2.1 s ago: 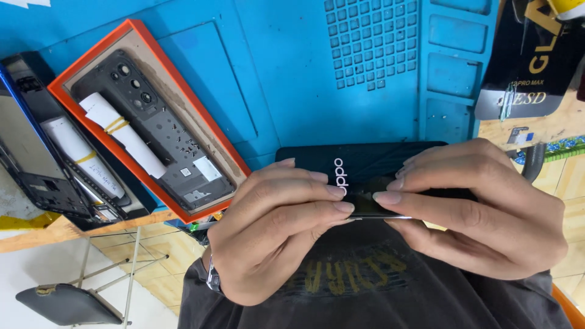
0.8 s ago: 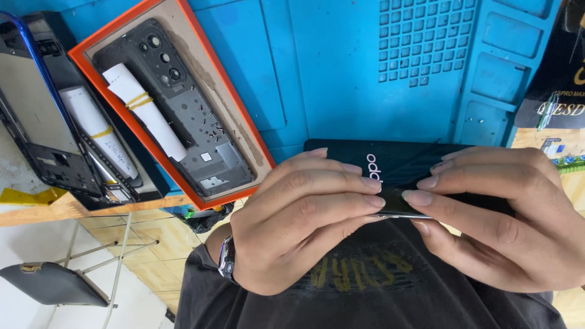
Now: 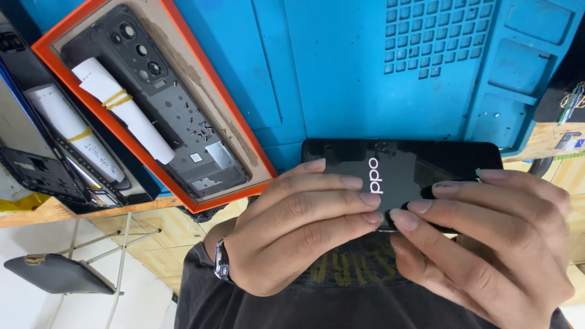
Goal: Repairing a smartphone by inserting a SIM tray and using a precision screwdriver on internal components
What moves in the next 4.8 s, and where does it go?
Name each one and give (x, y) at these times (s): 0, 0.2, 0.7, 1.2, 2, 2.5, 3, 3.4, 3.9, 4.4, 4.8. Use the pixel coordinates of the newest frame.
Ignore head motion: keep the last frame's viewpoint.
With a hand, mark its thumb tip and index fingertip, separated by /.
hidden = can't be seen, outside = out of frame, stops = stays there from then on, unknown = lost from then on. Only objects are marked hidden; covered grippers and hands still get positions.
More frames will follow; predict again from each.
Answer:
black Oppo smartphone: (402, 183) (401, 185) (402, 188) (403, 187) (404, 187) (408, 310) outside outside outside outside outside
left hand: (357, 233)/(376, 217) (361, 233)/(376, 217) (359, 241)/(380, 222) (367, 238)/(384, 221) (371, 242)/(384, 224) outside outside outside outside outside outside
right hand: (387, 245)/(402, 218) (381, 239)/(394, 220) (386, 238)/(399, 222) (387, 241)/(401, 218) (396, 238)/(403, 223) outside/(395, 210) outside/(387, 298) outside/(402, 318) outside/(394, 318) outside/(394, 296) outside/(385, 294)

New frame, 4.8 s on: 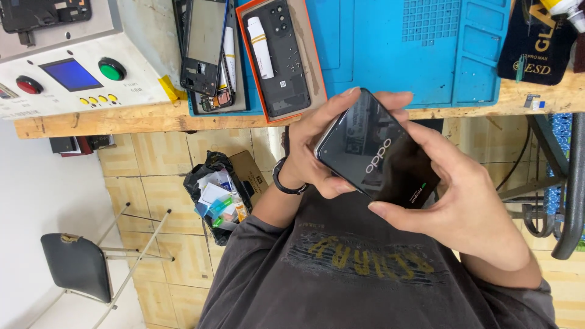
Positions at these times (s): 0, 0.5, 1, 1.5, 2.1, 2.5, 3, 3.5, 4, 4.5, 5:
black Oppo smartphone: (381, 154) (375, 151) (374, 146) (398, 121) (389, 139) (385, 140) (386, 134) (404, 117) (407, 113) (379, 53) (331, 17)
left hand: (350, 187)/(356, 92) (349, 189)/(352, 88) (341, 178)/(352, 91) (339, 133)/(344, 47) (356, 163)/(363, 95) (354, 169)/(354, 96) (380, 114)/(394, 71) (300, 295)/(297, 296) (260, 285)/(300, 299) (252, 226)/(283, 232) (342, 181)/(332, 194)
right hand: (374, 207)/(391, 123) (369, 205)/(388, 123) (365, 201)/(384, 121) (443, 144)/(368, 115) (435, 128)/(369, 116) (431, 128)/(369, 117) (411, 136)/(368, 139) (450, 118)/(356, 116) (458, 112)/(356, 115) (367, 84)/(398, 34) (319, 51)/outside

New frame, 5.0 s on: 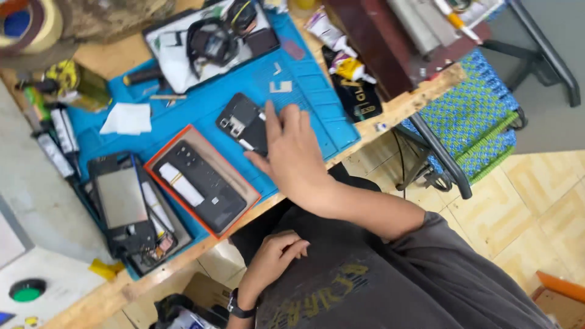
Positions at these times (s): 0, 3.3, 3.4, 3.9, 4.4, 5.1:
black Oppo smartphone: (251, 128) (266, 134) stops
yellow precision screwdriver: hidden hidden hidden hidden (339, 145) (189, 127)
left hand: (306, 241)/(302, 257) (258, 209)/(247, 205) (258, 211)/(247, 207) (266, 211)/(259, 199) (272, 223)/(269, 220) (220, 249)/(204, 249)

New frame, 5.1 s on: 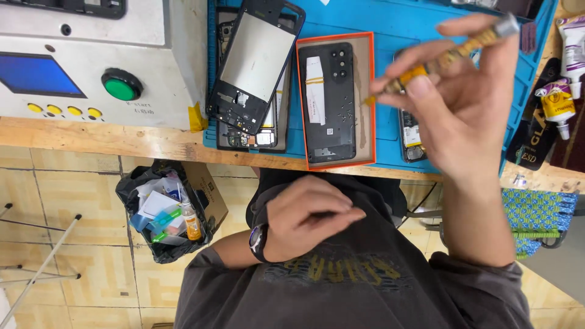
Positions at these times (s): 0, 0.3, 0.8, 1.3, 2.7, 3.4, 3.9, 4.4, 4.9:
yellow precision screwdriver: (441, 62) (489, 158) (524, 180) (537, 184) (492, 57) (484, 65) (489, 62) (478, 64) (493, 70)
left hand: (360, 215)/(346, 207) (413, 198)/(398, 176) (446, 207)/(443, 199) (449, 208)/(450, 202) (391, 212)/(382, 230) (368, 119)/(363, 119) (356, 122)/(351, 126) (367, 125)/(362, 119) (383, 194)/(372, 189)
right hand: (413, 73)/(446, 32) (470, 164)/(542, 124) (499, 187)/outside (509, 188)/outside (465, 65)/(541, 43) (464, 66)/(536, 50) (465, 77)/(523, 46) (455, 75)/(517, 50) (454, 72)/(545, 58)

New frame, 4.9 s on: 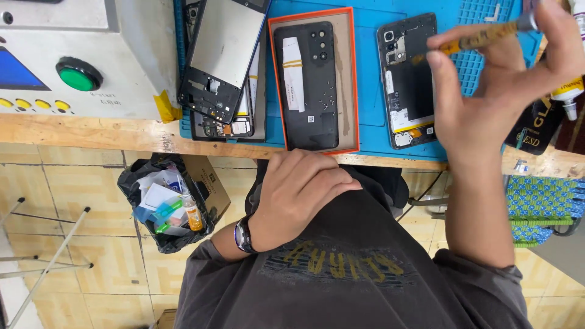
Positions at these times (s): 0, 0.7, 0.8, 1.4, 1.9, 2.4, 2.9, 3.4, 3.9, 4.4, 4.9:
yellow precision screwdriver: (475, 40) (431, 104) (436, 112) (478, 151) (503, 61) (446, 35) (439, 39) (436, 39) (434, 52) (430, 49) (417, 37)
left hand: (359, 183)/(347, 177) (358, 167)/(347, 142) (369, 172)/(364, 153) (377, 173)/(375, 163) (389, 168)/(381, 158) (388, 199)/(375, 198) (380, 193)/(373, 188) (306, 113)/(301, 106) (305, 112)/(300, 109) (287, 115)/(300, 114) (351, 131)/(341, 141)
right hand: (435, 45)/(530, 21) (393, 118)/(490, 57) (398, 127)/(495, 63) (423, 141)/(577, 134) (445, 55)/outside (412, 43)/(493, 12) (408, 48)/(482, 20) (422, 59)/(478, 14) (429, 55)/(470, 32) (410, 54)/(464, 26) (391, 57)/(453, 10)

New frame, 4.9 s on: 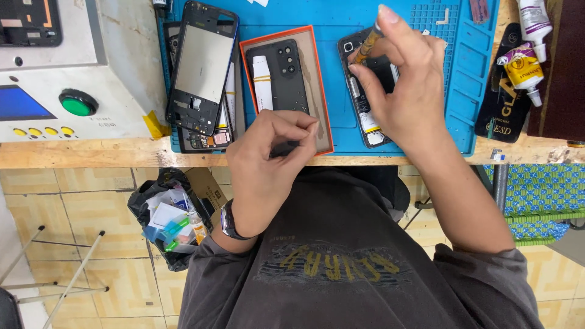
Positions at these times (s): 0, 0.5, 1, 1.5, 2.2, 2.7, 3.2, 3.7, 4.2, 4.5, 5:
yellow precision screwdriver: (367, 44) (438, 112) (444, 115) (479, 52) (439, 17) (431, 23) (430, 24) (429, 23) (419, 21) (424, 25) (451, 97)
tiny screw: hidden hidden hidden hidden hidden hidden hidden hidden (329, 131) (333, 139) (364, 160)
left hand: (313, 130)/(303, 139) (353, 174)/(314, 171) (353, 169)/(311, 172) (361, 145)/(329, 133) (296, 119)/(287, 120) (293, 116)/(288, 114) (309, 116)/(305, 115) (302, 119)/(303, 119) (321, 135)/(316, 129) (327, 143)/(321, 144) (363, 180)/(322, 180)
right hand: (353, 63)/(388, 18) (394, 132)/(518, 67) (391, 131)/(525, 74) (426, 46)/(548, 26) (413, 31)/outside (414, 31)/outside (416, 27)/(467, 1) (393, 40)/outside (412, 32)/outside (405, 35)/(456, 3) (404, 121)/(521, 44)

